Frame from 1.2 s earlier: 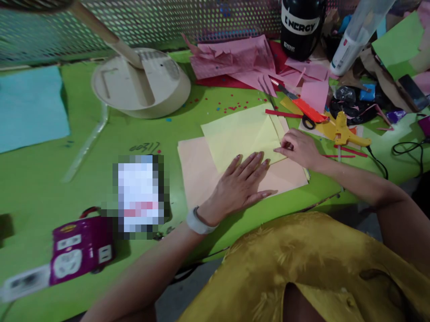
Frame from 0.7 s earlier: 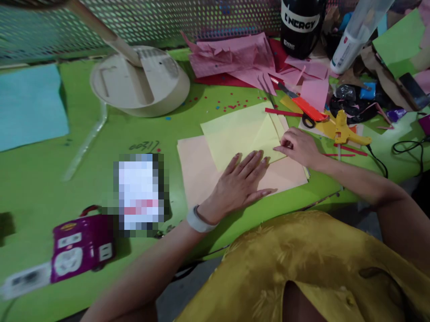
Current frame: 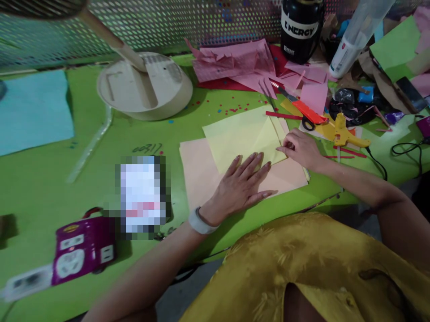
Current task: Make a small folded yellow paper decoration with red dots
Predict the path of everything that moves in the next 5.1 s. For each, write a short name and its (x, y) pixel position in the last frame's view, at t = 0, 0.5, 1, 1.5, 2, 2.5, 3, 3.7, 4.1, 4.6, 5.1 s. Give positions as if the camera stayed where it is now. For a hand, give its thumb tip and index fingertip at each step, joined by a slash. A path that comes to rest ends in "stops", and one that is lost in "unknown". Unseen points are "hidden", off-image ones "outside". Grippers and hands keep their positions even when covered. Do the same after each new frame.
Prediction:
orange utility knife: (307, 111) (307, 111) (307, 111) (307, 111) (307, 111) (307, 111) (307, 111) (301, 107) (304, 106) (303, 129) (307, 146)
right hand: (278, 148)/(285, 148) (276, 159)/(285, 159) (273, 166)/(278, 163) (283, 161)/(288, 155) (284, 162)/(291, 155) (285, 161)/(291, 156) (285, 159)/(290, 156) (308, 116)/(305, 105) (310, 114)/(306, 99) (301, 130)/(307, 136) (302, 152)/(311, 151)

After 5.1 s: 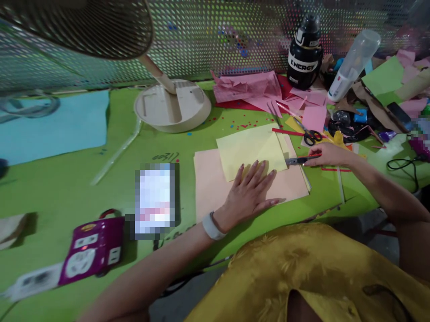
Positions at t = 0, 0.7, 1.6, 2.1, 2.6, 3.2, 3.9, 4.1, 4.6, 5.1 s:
folded yellow paper triangle: (270, 156) (261, 149) stops
orange utility knife: (308, 158) (295, 155) (289, 160) (286, 161) (284, 162) (284, 163) (280, 164) (277, 166) (274, 168) (271, 168)
left hand: (276, 200)/(277, 170) (269, 189)/(265, 162) (271, 189)/(261, 158) (271, 189)/(261, 157) (270, 190)/(259, 156) (259, 194)/(247, 160) (259, 196)/(247, 162) (260, 196)/(247, 162) (260, 196)/(247, 162) (255, 199)/(238, 164)
right hand: (303, 164)/(312, 163) (298, 158)/(291, 149) (295, 164)/(289, 154) (291, 166)/(285, 156) (287, 166)/(284, 159) (287, 166)/(282, 158) (280, 168)/(279, 159) (281, 171)/(279, 164) (277, 173)/(276, 166) (274, 173)/(272, 165)

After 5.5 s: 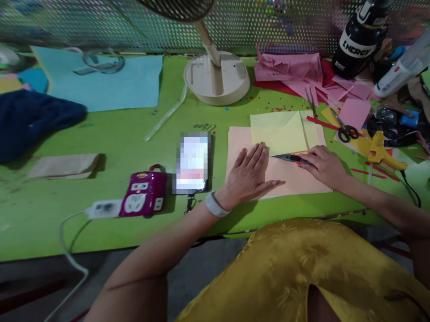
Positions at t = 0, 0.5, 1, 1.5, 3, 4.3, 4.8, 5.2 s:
folded yellow paper triangle: (290, 138) (290, 138) (289, 136) (290, 137) (284, 138) (292, 137) (300, 155) (302, 161)
orange utility knife: (296, 158) (296, 159) (295, 157) (292, 160) (362, 107) (334, 122) stops
left hand: (279, 184)/(270, 147) (278, 183)/(270, 149) (281, 147)/(272, 148) (282, 150)/(269, 149) (314, 113)/(309, 115) (280, 141)/(274, 148) (287, 148)/(284, 147) (288, 158)/(284, 166)
right hand: (299, 165)/(297, 156) (296, 165)/(295, 156) (296, 163)/(296, 156) (292, 165)/(293, 159) (363, 111)/(361, 109) (318, 138)/(304, 126) (316, 156)/(303, 156) (321, 160)/(308, 160)

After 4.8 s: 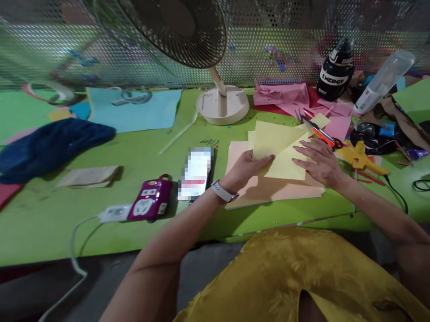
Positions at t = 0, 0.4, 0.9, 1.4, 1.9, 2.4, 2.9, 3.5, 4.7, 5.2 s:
folded yellow paper triangle: (288, 163) (289, 168) (287, 172) (289, 174) (286, 166) (285, 166) (283, 164) (282, 162) (287, 161) (286, 161)
left hand: (275, 157)/(275, 157) (277, 165)/(274, 173) (275, 168)/(277, 170) (271, 210)/(285, 166) (271, 178)/(284, 172) (276, 183)/(285, 175) (271, 170)/(267, 150) (274, 177)/(284, 172) (276, 173)/(280, 171) (277, 168)/(278, 170)
right hand: (302, 163)/(290, 163) (307, 167)/(295, 166) (308, 168)/(295, 170) (310, 166)/(298, 167) (306, 174)/(295, 173) (303, 175)/(293, 176) (300, 166)/(296, 152) (301, 165)/(296, 157) (297, 172)/(293, 174) (288, 169)/(291, 172)

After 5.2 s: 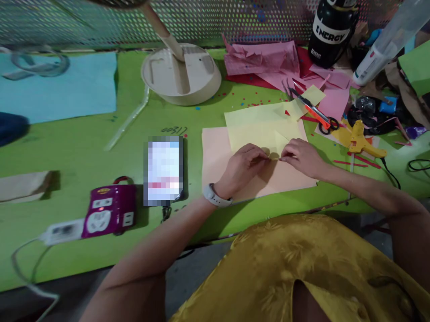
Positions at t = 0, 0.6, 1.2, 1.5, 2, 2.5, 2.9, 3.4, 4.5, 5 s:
folded yellow paper triangle: (277, 148) (270, 149) (278, 149) (278, 149) (283, 148) (281, 146) (282, 148) (286, 149) (278, 151) (280, 148)
left hand: (266, 157)/(268, 160) (244, 160)/(237, 162) (283, 197)/(279, 158) (285, 196)/(279, 157) (285, 194)/(280, 156) (283, 193)/(279, 157) (284, 193)/(280, 157) (286, 193)/(281, 156) (271, 194)/(260, 154) (272, 163)/(264, 167)
right hand: (279, 157)/(283, 160) (284, 157)/(288, 159) (284, 157)/(286, 158) (285, 157)/(287, 158) (309, 153)/(312, 153) (272, 187)/(274, 157) (275, 186)/(279, 157) (295, 184)/(302, 157) (290, 186)/(298, 154) (291, 183)/(298, 154)

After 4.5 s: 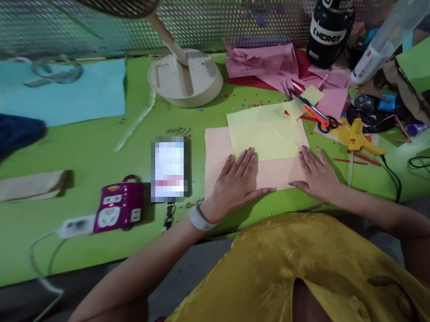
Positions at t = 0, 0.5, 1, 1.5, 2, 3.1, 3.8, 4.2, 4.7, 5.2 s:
folded yellow paper triangle: (277, 149) (280, 146) (279, 148) (274, 149) (273, 149) (281, 143) (278, 143) (283, 145) (286, 147) (283, 144)
left hand: (271, 191)/(260, 153) (271, 161)/(264, 165) (271, 157)/(266, 159) (260, 157)/(251, 158) (255, 154)/(249, 155) (287, 192)/(279, 150) (287, 190)/(281, 152) (289, 190)/(284, 153) (288, 190)/(285, 155) (285, 188)/(284, 156)
right hand: (290, 183)/(298, 152) (290, 181)/(297, 152) (285, 158)/(287, 154) (284, 154)/(288, 156) (285, 154)/(289, 156) (287, 149)/(291, 156) (279, 155)/(282, 158) (296, 154)/(298, 157) (312, 151)/(314, 155) (270, 179)/(280, 152)

